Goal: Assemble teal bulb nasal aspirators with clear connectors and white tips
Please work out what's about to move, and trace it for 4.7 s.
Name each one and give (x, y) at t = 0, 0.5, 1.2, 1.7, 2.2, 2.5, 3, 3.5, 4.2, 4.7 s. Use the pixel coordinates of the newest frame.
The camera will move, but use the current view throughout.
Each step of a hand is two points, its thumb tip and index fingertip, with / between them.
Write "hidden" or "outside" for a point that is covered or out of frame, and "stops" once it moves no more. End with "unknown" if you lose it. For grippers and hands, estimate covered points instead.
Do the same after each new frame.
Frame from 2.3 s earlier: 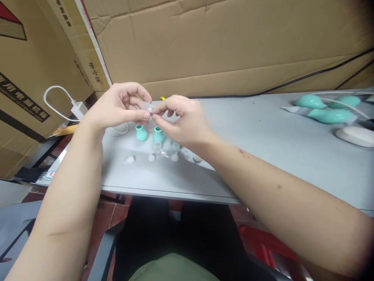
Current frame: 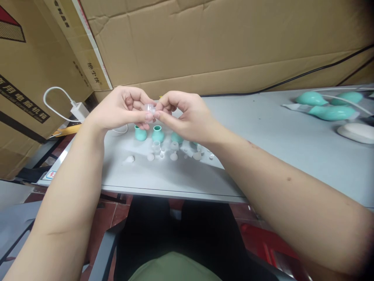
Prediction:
clear plastic connector: (150, 112) (141, 130) (134, 142) (135, 147) stops
white aspirator tip: (130, 159) (130, 159) (130, 159) (130, 159) (132, 155) (133, 146) (137, 143) (138, 137) (135, 142) (135, 149)
left hand: (162, 119)/(150, 110) (145, 138)/(141, 131) (139, 148)/(135, 144) (135, 153)/(128, 144) (133, 159)/(133, 153) (135, 151)/(134, 140) (136, 147)/(136, 143) (136, 142)/(135, 137) (132, 146)/(134, 139) (136, 157)/(135, 161)
right hand: (155, 113)/(160, 116) (146, 130)/(151, 135) (147, 139)/(147, 147) (148, 132)/(146, 143) (139, 142)/(137, 149) (138, 143)/(135, 151) (136, 139)/(140, 143) (138, 145)/(148, 150) (136, 141)/(138, 141) (143, 149)/(144, 155)

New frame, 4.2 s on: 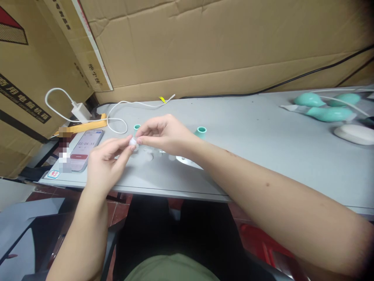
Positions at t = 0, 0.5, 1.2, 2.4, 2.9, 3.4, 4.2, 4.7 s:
white aspirator tip: (133, 143) (134, 149) (135, 157) stops
white aspirator tip: (195, 157) (195, 157) (195, 157) (195, 157) (195, 157) (184, 126) (176, 123) (180, 123)
left hand: (131, 146)/(133, 139) (135, 157)/(134, 161) (141, 103)/(139, 102) (149, 102)/(149, 100) (166, 115)/(165, 113) (193, 135)/(192, 125) (182, 121)/(176, 120) (182, 126)/(172, 125)
right hand: (135, 142)/(136, 142) (142, 149)/(143, 155) (199, 99)/(199, 106) (196, 121)/(204, 124) (190, 155)/(198, 156) (180, 126)/(187, 128) (210, 158)/(230, 151) (200, 133)/(208, 131)

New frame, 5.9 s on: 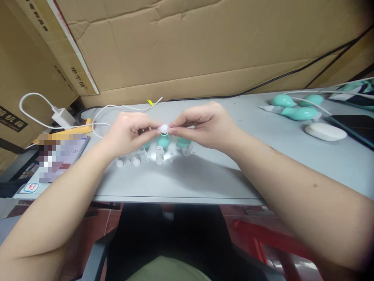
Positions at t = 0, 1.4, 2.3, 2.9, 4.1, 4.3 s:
left hand: (161, 131)/(163, 132) (162, 130)/(162, 132) (161, 130)/(160, 131) (162, 132)/(162, 134) (160, 129)/(164, 130) (160, 123)/(167, 125)
right hand: (165, 132)/(172, 136) (167, 130)/(173, 130) (164, 132)/(173, 131) (166, 140)/(168, 132) (165, 132)/(171, 129) (167, 125)/(170, 123)

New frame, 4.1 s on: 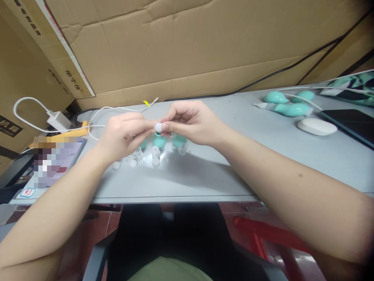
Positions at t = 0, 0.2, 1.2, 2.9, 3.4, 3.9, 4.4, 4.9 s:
clear plastic connector: (182, 149) (182, 149) (182, 149) (149, 126) (153, 126) (153, 127) (153, 127) (158, 127)
left hand: (154, 129)/(158, 130) (154, 124)/(161, 125) (150, 129)/(153, 126) (154, 136)/(159, 117) (157, 138)/(162, 119) (156, 141)/(159, 121) (158, 141)/(160, 121) (162, 141)/(163, 123)
right hand: (158, 132)/(164, 129) (159, 126)/(163, 123) (187, 134)/(185, 132) (199, 149)/(200, 153) (198, 148)/(198, 156) (177, 151)/(185, 149) (175, 150)/(180, 150) (163, 129)/(165, 131)

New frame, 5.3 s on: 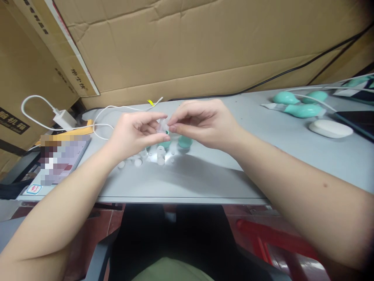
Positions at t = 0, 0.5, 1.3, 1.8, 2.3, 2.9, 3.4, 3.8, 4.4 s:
clear plastic connector: (164, 126) (164, 127) (167, 128) (167, 128) (167, 129) (165, 132) (176, 110) (175, 122) (176, 95)
teal rubber bulb: (185, 142) (185, 142) (185, 142) (185, 142) (185, 142) (185, 142) (185, 142) (185, 142) (174, 131)
left hand: (169, 139)/(170, 120) (168, 139)/(172, 122) (175, 134)/(174, 128) (174, 133)/(171, 124) (172, 136)/(170, 130) (172, 139)/(170, 131) (151, 116)/(153, 109) (154, 122)/(157, 120) (183, 144)/(175, 129)
right hand: (168, 128)/(172, 130) (167, 130)/(171, 128) (168, 131)/(164, 129) (166, 132)/(165, 131) (167, 131)/(166, 134) (165, 132)/(169, 135) (177, 114)/(178, 110) (173, 126)/(175, 123) (174, 94)/(177, 100)

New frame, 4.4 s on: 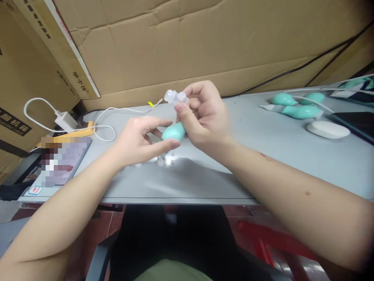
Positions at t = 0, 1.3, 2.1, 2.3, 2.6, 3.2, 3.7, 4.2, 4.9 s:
clear plastic connector: (176, 98) (171, 127) (170, 125) (169, 126) (169, 129) (169, 125) (169, 128) (166, 128) (143, 105)
teal rubber bulb: (174, 133) (149, 128) (150, 129) (151, 130) (151, 132) (152, 129) (153, 132) (149, 131) (127, 114)
left hand: (183, 145)/(175, 130) (159, 133)/(159, 129) (160, 132)/(161, 127) (160, 133)/(161, 129) (161, 135)/(161, 130) (162, 132)/(162, 125) (165, 136)/(165, 129) (163, 132)/(163, 125) (143, 112)/(137, 113)
right hand: (174, 97)/(176, 102) (168, 134)/(178, 126) (168, 132)/(179, 128) (168, 135)/(178, 130) (169, 137)/(179, 133) (166, 136)/(180, 131) (166, 139)/(182, 134) (164, 137)/(170, 130) unknown

